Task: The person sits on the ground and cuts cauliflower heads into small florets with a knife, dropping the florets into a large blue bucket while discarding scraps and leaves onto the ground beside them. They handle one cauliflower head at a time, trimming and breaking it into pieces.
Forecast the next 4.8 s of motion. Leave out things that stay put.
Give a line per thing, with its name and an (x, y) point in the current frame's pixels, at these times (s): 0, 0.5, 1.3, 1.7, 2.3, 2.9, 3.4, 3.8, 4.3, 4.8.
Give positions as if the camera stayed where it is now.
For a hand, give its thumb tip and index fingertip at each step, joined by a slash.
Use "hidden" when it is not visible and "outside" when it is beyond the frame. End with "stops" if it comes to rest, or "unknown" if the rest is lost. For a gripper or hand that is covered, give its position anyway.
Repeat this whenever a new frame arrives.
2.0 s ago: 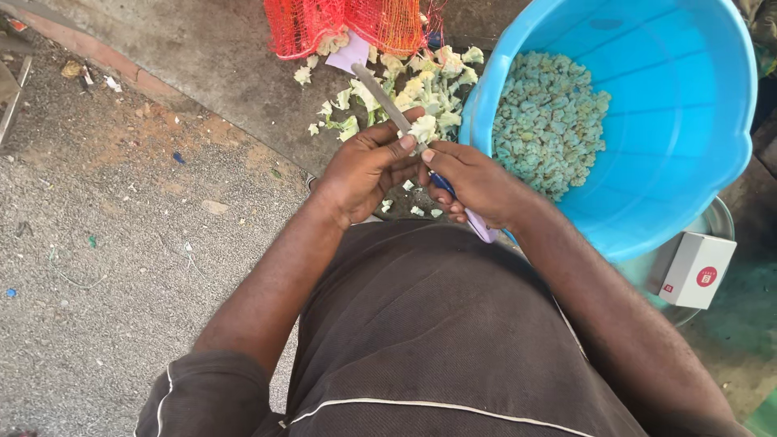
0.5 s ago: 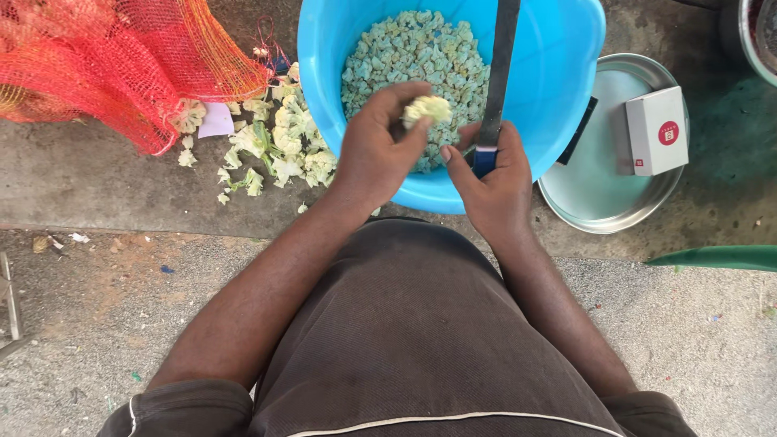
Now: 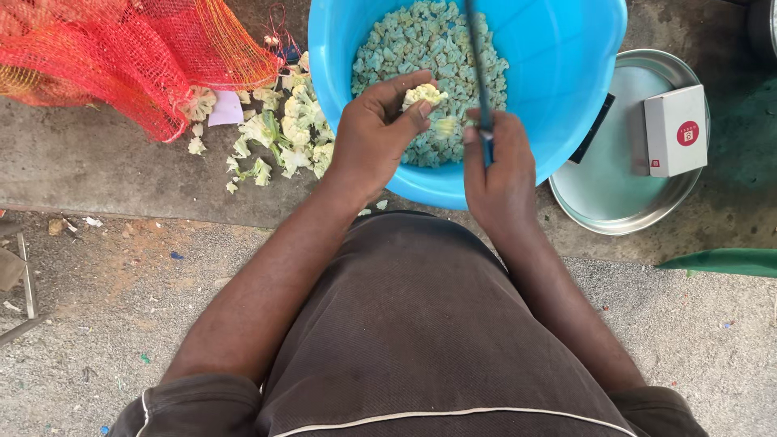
knife with blue and lilac handle: (483, 97) (445, 106) (447, 112) (461, 109) (482, 105) (507, 145) (528, 142) (530, 146) (518, 148) (371, 201)
small cauliflower floret: (424, 97) (442, 102) (432, 98) (441, 112) (425, 107) hidden hidden hidden hidden hidden
medium cauliflower piece: hidden hidden hidden hidden hidden hidden hidden (273, 147) (296, 168) (325, 177)
left hand: (428, 108)/(430, 79) (441, 112)/(450, 84) (431, 107)/(443, 79) (441, 116)/(453, 91) (423, 117)/(430, 96) (311, 42)/(298, 5) (337, 172)/(345, 129) (269, 143)/(260, 123) (260, 162)/(275, 127) (283, 179)/(320, 119)
right hand: (470, 129)/(474, 120) (453, 148)/(460, 131) (450, 147)/(457, 129) (447, 151)/(457, 145) (479, 130)/(476, 119) (494, 153)/(488, 157) (514, 154)/(502, 159) (518, 154)/(504, 158) (508, 166)/(496, 164) (386, 235)/(386, 227)

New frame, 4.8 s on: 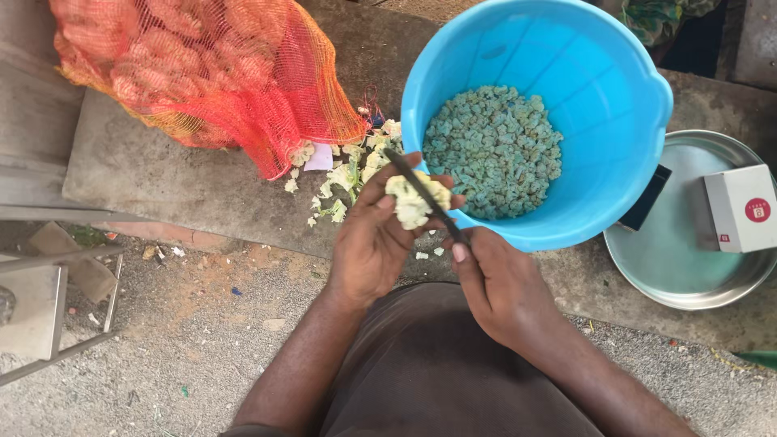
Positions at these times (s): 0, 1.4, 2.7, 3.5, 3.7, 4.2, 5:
knife with blue and lilac handle: (447, 223) (585, 166) (506, 175) (504, 152) (502, 152) (399, 165) (366, 194)
medium cauliflower piece: (415, 198) (494, 183) (494, 155) (496, 137) (489, 137) (387, 146) (354, 182)
left hand: (386, 194)/(417, 157) (481, 143)/(524, 164) (446, 106)/(516, 136) (462, 117)/(506, 107) (471, 133)/(493, 107) (363, 146)/(387, 125) (331, 178)/(351, 159)
right hand: (458, 251)/(457, 248) (556, 180)/(545, 173) (503, 197)/(516, 205) (503, 167)/(493, 188) (508, 159)/(497, 186) (397, 158)/(402, 185) (368, 189)/(370, 214)

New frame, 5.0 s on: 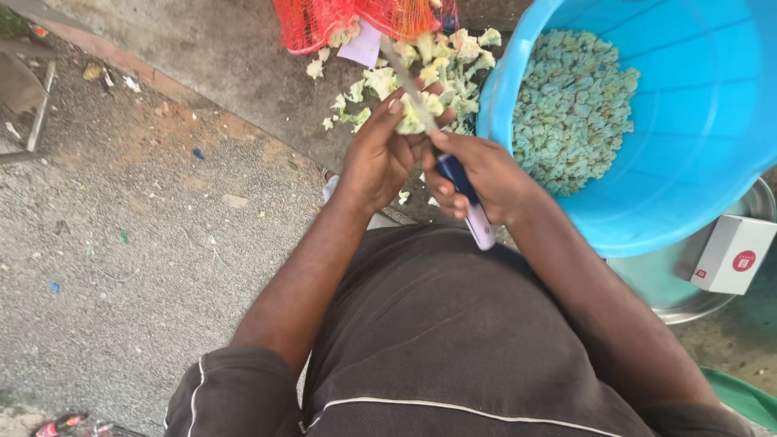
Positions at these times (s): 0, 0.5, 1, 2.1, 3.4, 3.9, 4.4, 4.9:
knife with blue and lilac handle: (435, 137) (655, 135) (703, 191) (687, 187) (647, 176) (627, 170) (672, 194) (683, 195)
medium cauliflower piece: (419, 112) (581, 145) (633, 191) (625, 172) (631, 147) (629, 162) (621, 218) (622, 188)
left hand: (395, 99)/(422, 78) (576, 119)/(607, 120) (630, 172)/(636, 172) (616, 139)/(623, 153) (619, 152)/(630, 136) (618, 167)/(626, 152) (606, 111)/(583, 97) (623, 207)/(647, 175)
right hand: (438, 133)/(431, 165) (584, 168)/(617, 142) (639, 204)/(668, 175) (618, 192)/(635, 180) (633, 195)/(619, 191) (613, 190)/(597, 197) (658, 191)/(623, 193) (653, 188)/(643, 186)

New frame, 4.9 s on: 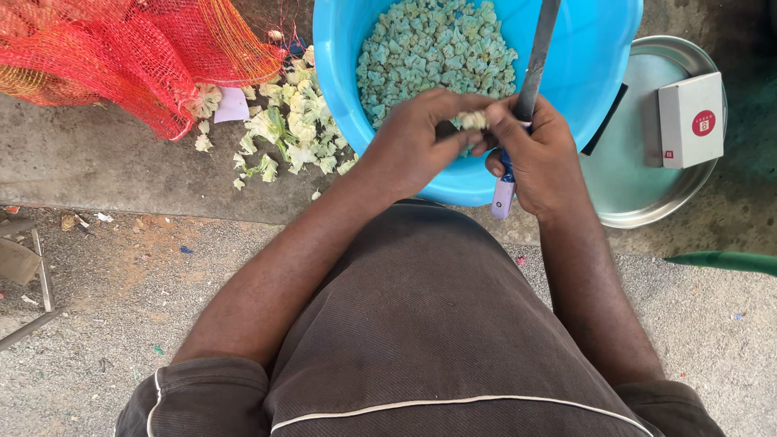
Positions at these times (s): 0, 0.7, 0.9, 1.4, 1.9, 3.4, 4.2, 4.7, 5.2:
knife with blue and lilac handle: (527, 100) (457, 95) (427, 94) (329, 114) (349, 112) (564, 133) (562, 129) (384, 137) (353, 132)
medium cauliflower piece: (471, 120) (440, 97) (407, 98) (291, 118) (323, 108) hidden hidden hidden hidden
large cauliflower piece with stalk: hidden hidden hidden hidden hidden hidden (272, 121) (263, 120) (317, 149)
left hand: (477, 137)/(487, 97) (433, 105)/(442, 86) (406, 105)/(412, 86) (278, 126)/(285, 101) (328, 121)/(314, 85) (183, 81)/(188, 69) (266, 106)/(245, 67) (230, 133)/(254, 75) (353, 187)/(342, 102)
right hand: (495, 106)/(493, 109) (459, 111)/(440, 115) (430, 108)/(418, 129) (345, 104)/(343, 152) (369, 137)/(365, 125) (570, 131)/(542, 129) (561, 133)/(548, 140) (397, 164)/(398, 165) (371, 166)/(391, 166)

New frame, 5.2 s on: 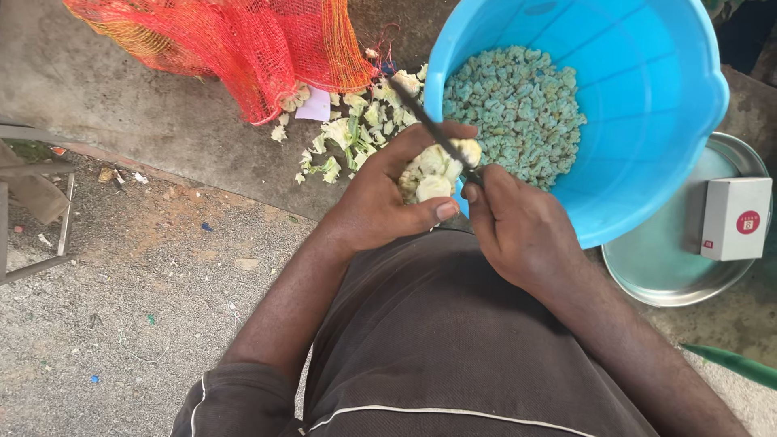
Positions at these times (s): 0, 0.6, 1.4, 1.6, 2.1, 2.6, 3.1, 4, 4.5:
knife with blue and lilac handle: (461, 163) (559, 152) (608, 172) (592, 174) (555, 179) (554, 187) (551, 178) (672, 219) (661, 209)
large cauliflower piece with stalk: (435, 171) (476, 201) (521, 203) (522, 197) (526, 193) (522, 195) (520, 206) (467, 177) (480, 161)
left hand: (461, 212)/(466, 137) (484, 207)/(501, 164) (544, 189)/(545, 164) (547, 180)/(545, 158) (549, 177)/(552, 149) (547, 182)/(550, 156) (547, 191)/(543, 167) (470, 136)/(489, 153) (477, 125)/(494, 141)
right hand: (470, 196)/(487, 200) (516, 197)/(520, 174) (588, 198)/(586, 178) (573, 211)/(574, 191) (559, 207)/(560, 191) (555, 208)/(564, 190) (548, 205)/(549, 208) (659, 221)/(666, 216) (651, 206)/(656, 198)

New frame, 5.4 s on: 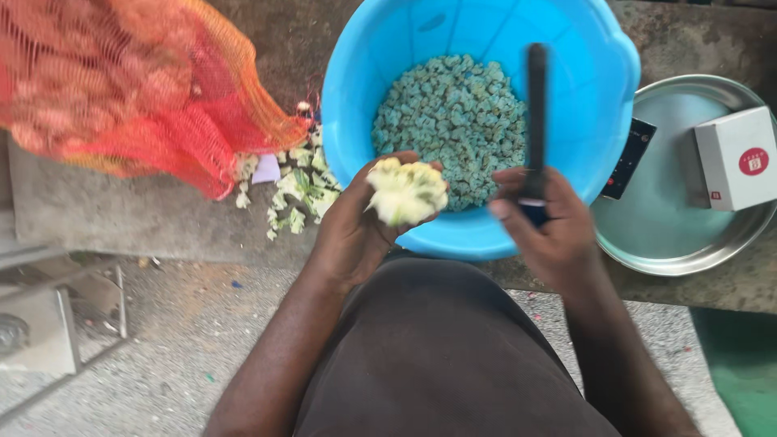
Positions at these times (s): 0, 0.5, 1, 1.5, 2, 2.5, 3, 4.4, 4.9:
knife with blue and lilac handle: (535, 170) (484, 183) (504, 180) (609, 147) (444, 170) (386, 220) (298, 223) (460, 199) (456, 208)
large cauliflower piece with stalk: (407, 192) (421, 231) (437, 253) (339, 244) (365, 297) (351, 287) (324, 266) (380, 255) (400, 270)
left hand: (370, 173)/(410, 158) (395, 217)/(409, 179) (420, 234)/(426, 210) (315, 214)/(337, 213) (396, 254)/(401, 211) (361, 237)/(367, 199) (292, 227)/(283, 203) (399, 205)/(397, 173) (431, 225)/(431, 199)
right hand: (499, 209)/(505, 178) (455, 239)/(456, 188) (450, 231)/(472, 204) (582, 167)/(589, 147) (444, 212)/(440, 207) (395, 232)/(405, 245) (299, 229)/(312, 246) (456, 219)/(450, 209) (437, 232)/(452, 210)

